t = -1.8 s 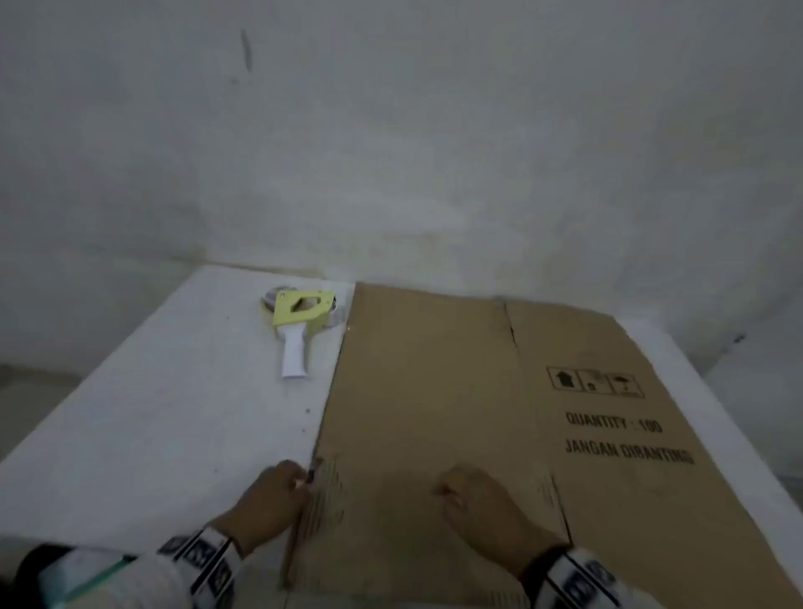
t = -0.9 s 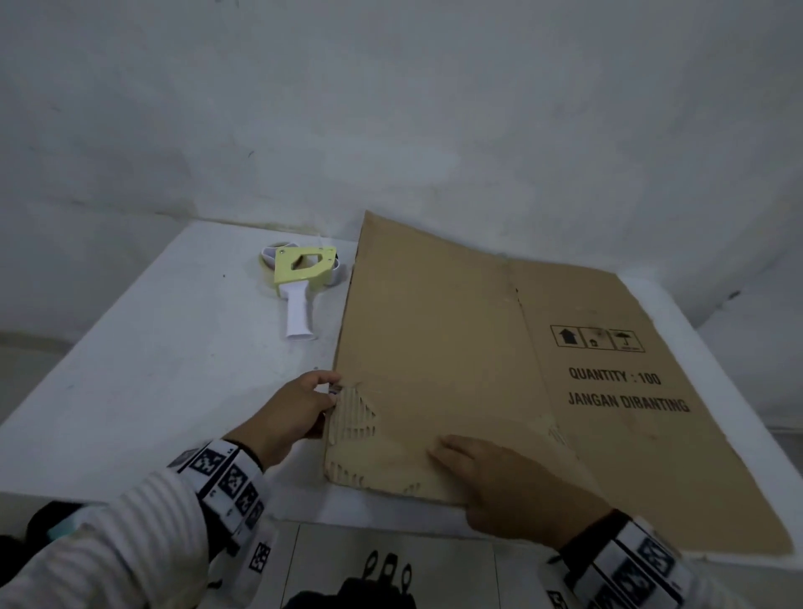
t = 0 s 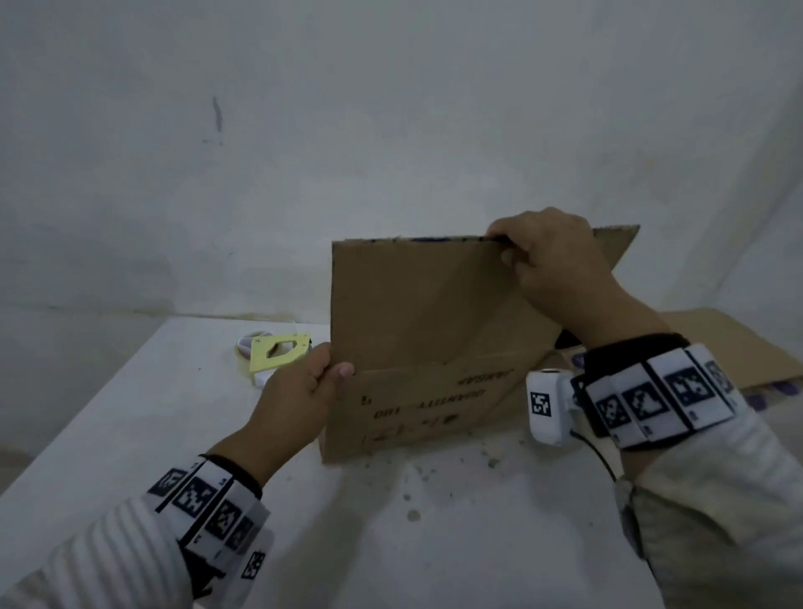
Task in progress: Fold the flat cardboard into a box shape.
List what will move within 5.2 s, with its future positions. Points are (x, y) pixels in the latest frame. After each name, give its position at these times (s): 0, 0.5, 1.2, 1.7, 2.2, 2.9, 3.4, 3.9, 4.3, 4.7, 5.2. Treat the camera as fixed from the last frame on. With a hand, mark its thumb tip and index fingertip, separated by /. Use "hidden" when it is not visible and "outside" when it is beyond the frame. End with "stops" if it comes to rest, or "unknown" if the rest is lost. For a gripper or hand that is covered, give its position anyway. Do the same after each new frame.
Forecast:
brown cardboard box: (502, 352) (477, 344) (460, 334) (459, 343) (462, 357) (480, 351) (506, 339) (501, 349) (509, 336) (524, 347) (532, 368)
left hand: (345, 360)/(349, 364) (328, 330)/(335, 320) (307, 294)/(315, 297) (321, 319)/(317, 273) (373, 346)/(379, 299) (525, 314)/(506, 301) (531, 323)/(511, 311) (542, 327)/(530, 326) (564, 340)/(551, 348) (522, 364)/(512, 366) (466, 385)/(468, 392)
right hand: (510, 250)/(487, 238) (449, 263)/(447, 231) (446, 378)/(427, 350) (412, 340)/(402, 297) (497, 316)/(509, 287) (530, 354)/(535, 317) (609, 289)/(614, 261) (628, 286)/(633, 298) (651, 293)/(666, 309) (692, 337)/(690, 337) (695, 365)/(719, 382)

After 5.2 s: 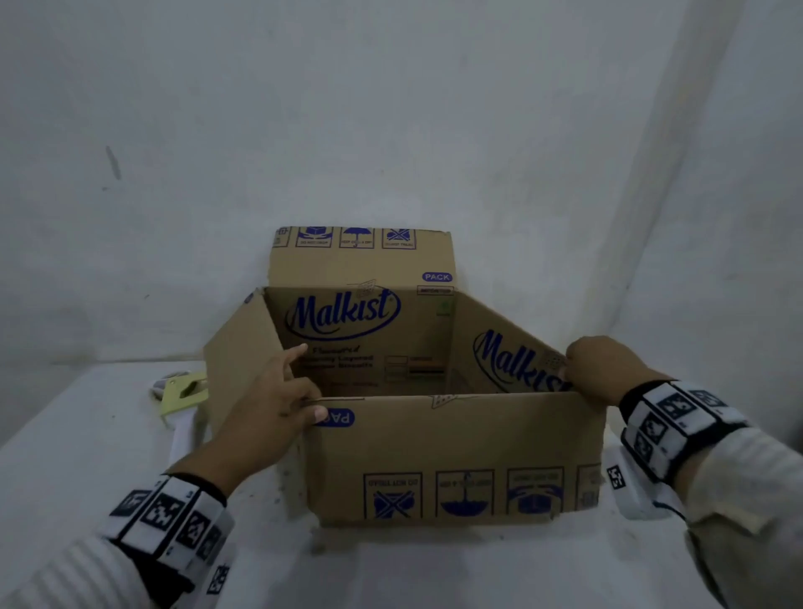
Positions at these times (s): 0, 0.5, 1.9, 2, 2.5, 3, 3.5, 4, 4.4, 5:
brown cardboard box: (401, 383) (418, 390) (436, 403) (423, 404) (413, 408) (426, 406) (445, 393) (451, 405) (441, 409) (415, 442)
left hand: (328, 407)/(321, 413) (311, 403)/(298, 415) (277, 415)/(261, 415) (259, 403)/(261, 397) (296, 388)/(305, 355) (375, 434)/(365, 421) (481, 414)/(445, 382) (455, 417)/(418, 368) (299, 438)/(320, 389) (254, 450)/(284, 402)
right hand: (567, 365)/(584, 379) (559, 374)/(569, 385) (305, 400)/(302, 394) (293, 406)/(294, 411) (334, 359)/(360, 327) (393, 403)/(399, 395) (577, 417)/(597, 399) (529, 431)/(521, 411) (438, 505)/(424, 450) (367, 552)/(335, 513)

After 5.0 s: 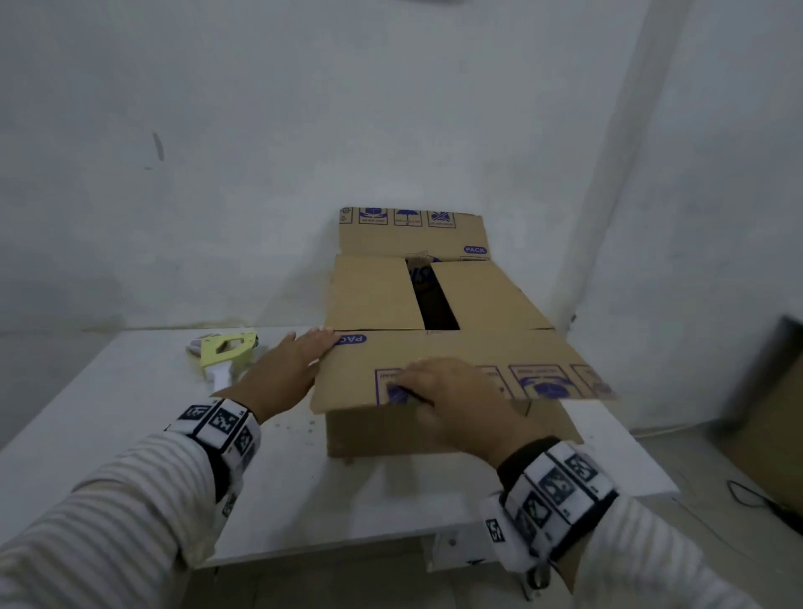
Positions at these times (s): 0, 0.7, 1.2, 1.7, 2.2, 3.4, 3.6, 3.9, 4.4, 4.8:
brown cardboard box: (445, 339) (427, 338) (415, 328) (411, 300) (413, 312) (430, 364) stops
left hand: (320, 360)/(339, 328) (341, 317)/(340, 316) (345, 242)/(344, 237) (358, 235)/(343, 233) (362, 226)/(363, 230) (325, 273)/(331, 267) (269, 267)/(276, 266) (187, 314)/(196, 314) (157, 372)/(166, 375) (165, 375)/(171, 383)
right hand: (420, 401)/(393, 386) (427, 345)/(436, 320) (431, 247)/(435, 259) (438, 229)/(437, 227) (430, 222)/(428, 193) (365, 266)/(364, 255) (284, 253)/(283, 245) (204, 293)/(216, 300) (213, 375)/(229, 366) (220, 371)/(241, 341)

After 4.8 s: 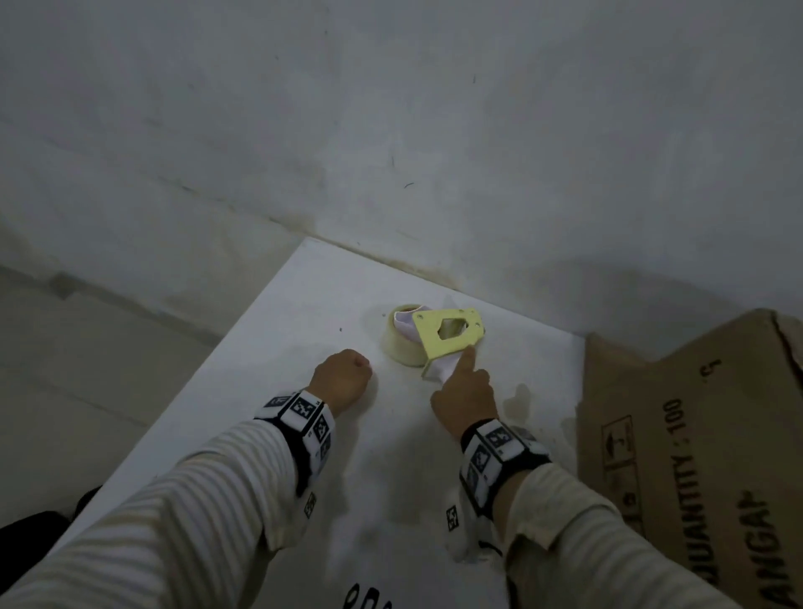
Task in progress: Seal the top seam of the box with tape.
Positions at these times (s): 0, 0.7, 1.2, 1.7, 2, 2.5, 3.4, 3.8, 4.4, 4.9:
brown cardboard box: (709, 458) (709, 458) (709, 458) (709, 458) (709, 458) (709, 458) (709, 458) (709, 458) (709, 458) (731, 514)
yellow and white tape dispenser: (439, 337) (598, 215) outside outside outside outside outside outside outside outside
left hand: (364, 364)/(367, 374) (497, 243)/(555, 274) (764, 339)/outside outside outside (802, 419)/(798, 385) (782, 438)/(728, 389) outside/(742, 414) outside outside
right hand: (438, 393)/(471, 347) (678, 291)/(692, 293) outside outside outside outside outside outside outside outside

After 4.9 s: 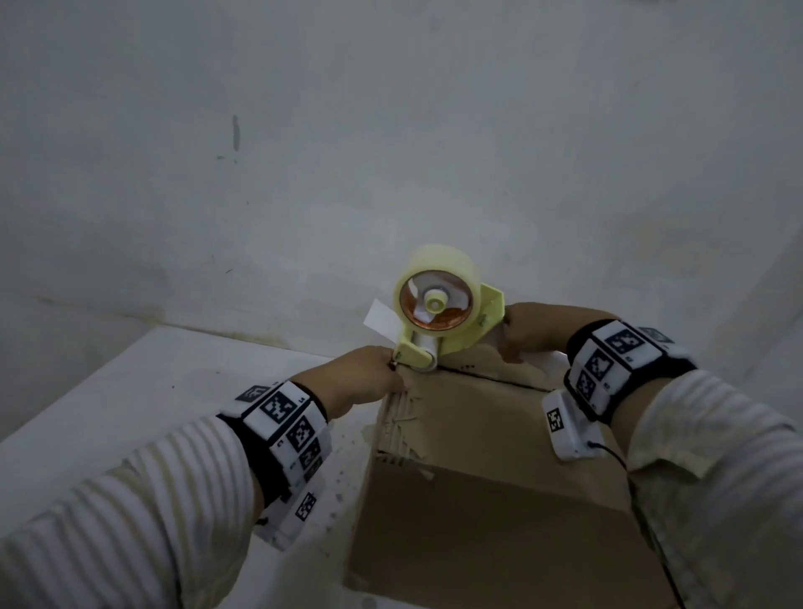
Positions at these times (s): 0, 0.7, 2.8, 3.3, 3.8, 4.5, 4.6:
brown cardboard box: (502, 477) (540, 478) (568, 495) (580, 492) (610, 501) (627, 505) (626, 503)
yellow and white tape dispenser: (447, 316) (460, 318) (587, 355) (632, 364) (660, 374) (744, 384) (746, 385)
left hand: (404, 384)/(405, 387) (419, 383)/(401, 377) (486, 382)/(455, 375) (541, 411)/(503, 396) (639, 437)/(551, 395) (702, 470)/(624, 406) (696, 462)/(618, 409)
right hand: (510, 358)/(503, 346) (516, 363)/(503, 337) (649, 399)/(609, 362) (695, 415)/(656, 379) (722, 428)/(684, 388) (778, 436)/outside (784, 444)/outside

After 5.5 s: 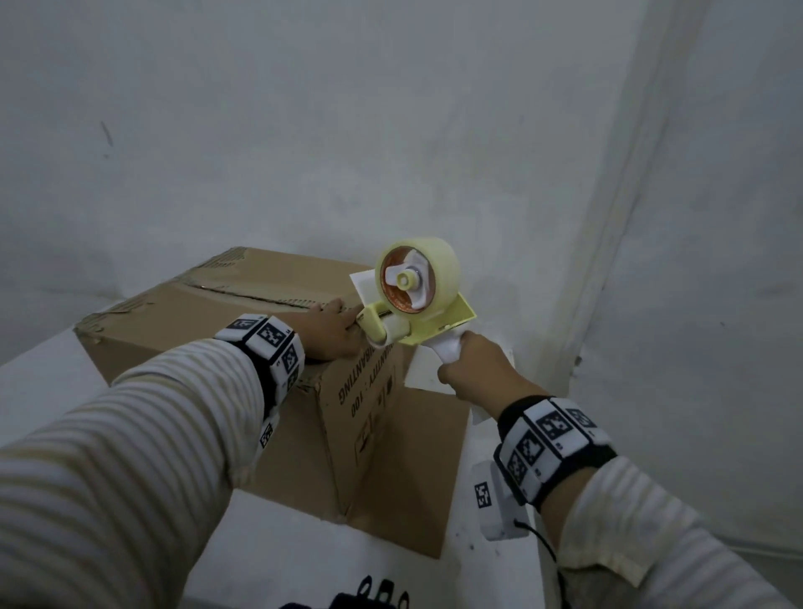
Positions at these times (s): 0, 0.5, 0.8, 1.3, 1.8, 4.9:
yellow and white tape dispenser: (420, 301) (420, 307) (421, 307) (433, 318) (443, 254) hidden
left hand: (362, 344)/(364, 303) (358, 344)/(358, 313) (359, 345)/(363, 311) (359, 337)/(370, 309) (361, 341)/(356, 343) unknown
right hand: (450, 370)/(450, 359) (455, 372)/(457, 362) (462, 373)/(463, 363) (457, 390)/(458, 379) (450, 328)/(460, 322) unknown

